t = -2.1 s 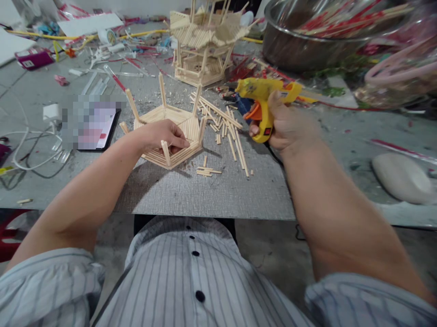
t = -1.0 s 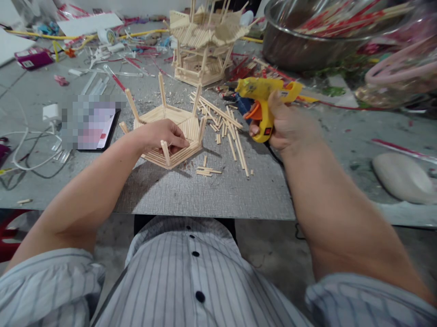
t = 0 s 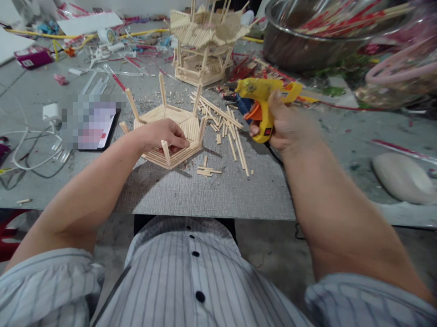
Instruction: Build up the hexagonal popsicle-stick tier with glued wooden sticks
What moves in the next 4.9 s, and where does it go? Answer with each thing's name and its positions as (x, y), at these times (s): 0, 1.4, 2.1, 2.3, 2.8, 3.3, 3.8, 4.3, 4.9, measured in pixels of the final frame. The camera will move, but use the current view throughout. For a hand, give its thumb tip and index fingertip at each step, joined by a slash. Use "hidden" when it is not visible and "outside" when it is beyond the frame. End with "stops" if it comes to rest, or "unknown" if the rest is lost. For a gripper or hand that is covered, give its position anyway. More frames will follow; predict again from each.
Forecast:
left hand: (189, 148)/(177, 152) (188, 148)/(177, 152) (187, 147)/(178, 152) (187, 147)/(178, 151) (187, 147)/(177, 152) (188, 147)/(177, 152) (188, 148)/(178, 152) (188, 147)/(176, 151) (184, 130)/(181, 137)

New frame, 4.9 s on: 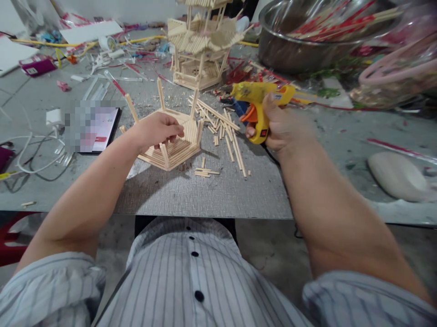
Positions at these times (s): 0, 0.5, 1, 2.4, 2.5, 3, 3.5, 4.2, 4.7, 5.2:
yellow hot glue gun: (259, 99) (262, 98) (258, 98) (262, 106) (266, 106) (274, 109) (274, 111) (274, 112) (274, 112) (278, 111)
hexagonal wooden stick tier with posts: (166, 135) (168, 134) (157, 125) (146, 117) (146, 117) (146, 117) (149, 121) stops
left hand: (182, 133)/(180, 140) (178, 148)/(167, 146) (150, 134)/(147, 136) (186, 169)/(172, 172) (194, 181)/(178, 180) (167, 152)/(165, 154) (153, 141)/(159, 126) (157, 138)/(162, 129) (157, 137)/(159, 133) (157, 134)/(158, 134)
right hand: (259, 92)/(253, 103) (263, 88)/(255, 105) (263, 94)/(252, 105) (276, 101)/(255, 118) (280, 99)/(258, 120) (290, 104)/(268, 120) (290, 106)/(268, 123) (289, 107)/(267, 117) (289, 108)/(265, 117) (278, 97)/(266, 113)

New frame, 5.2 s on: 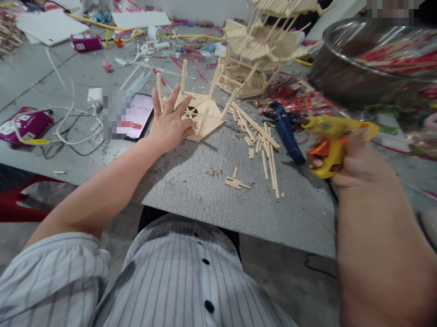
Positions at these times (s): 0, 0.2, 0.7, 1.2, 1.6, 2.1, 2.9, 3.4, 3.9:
yellow hot glue gun: (337, 134) (332, 133) (269, 147) (220, 157) (221, 156) (225, 155) (223, 156) (226, 154) (229, 154)

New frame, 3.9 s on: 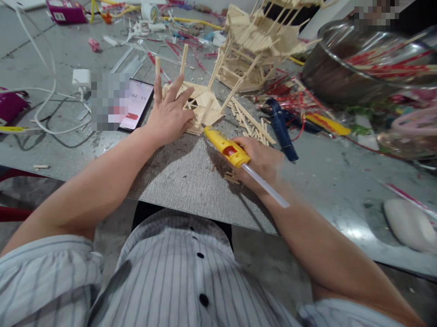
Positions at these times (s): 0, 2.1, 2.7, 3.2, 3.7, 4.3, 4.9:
yellow hot glue gun: (229, 149) hidden (328, 130) (352, 155) (352, 157) (351, 161) (351, 161)
left hand: (190, 124)/(191, 125) (188, 123)/(199, 121) (189, 120)/(193, 115) (193, 115)/(197, 117) (183, 94)/(179, 64) (195, 127)/(208, 112) (192, 121)/(196, 123)

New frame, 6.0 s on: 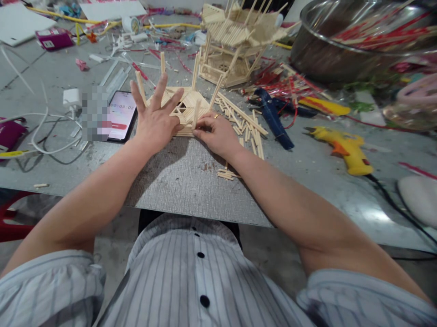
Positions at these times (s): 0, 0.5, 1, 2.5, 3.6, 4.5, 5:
left hand: (181, 127)/(188, 124) (181, 124)/(186, 124) (183, 123)/(186, 124) (157, 89)/(160, 96) (161, 97)/(160, 106) (165, 97)/(161, 108) (152, 87)/(159, 95)
right hand: (193, 133)/(192, 133) (194, 133)/(192, 133) (194, 133)/(193, 133) (194, 132)/(197, 122) (167, 126)/(164, 136) (164, 125)/(163, 133) (193, 92)/(187, 94)

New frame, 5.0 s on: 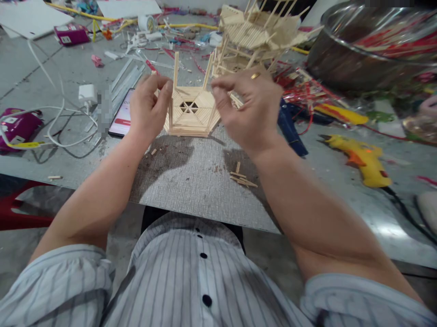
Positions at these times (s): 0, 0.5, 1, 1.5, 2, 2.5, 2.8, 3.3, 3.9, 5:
left hand: (170, 84)/(175, 94) (181, 103)/(184, 99) (194, 129)/(209, 116) (195, 122)/(203, 117) (196, 125)/(200, 124) (194, 126)/(198, 123) (196, 125)/(197, 123) (193, 125)/(199, 123) (194, 124)/(201, 119) (194, 123)/(198, 124)
right hand: (212, 91)/(205, 94) (213, 95)/(214, 97) (206, 101)/(207, 104) stops

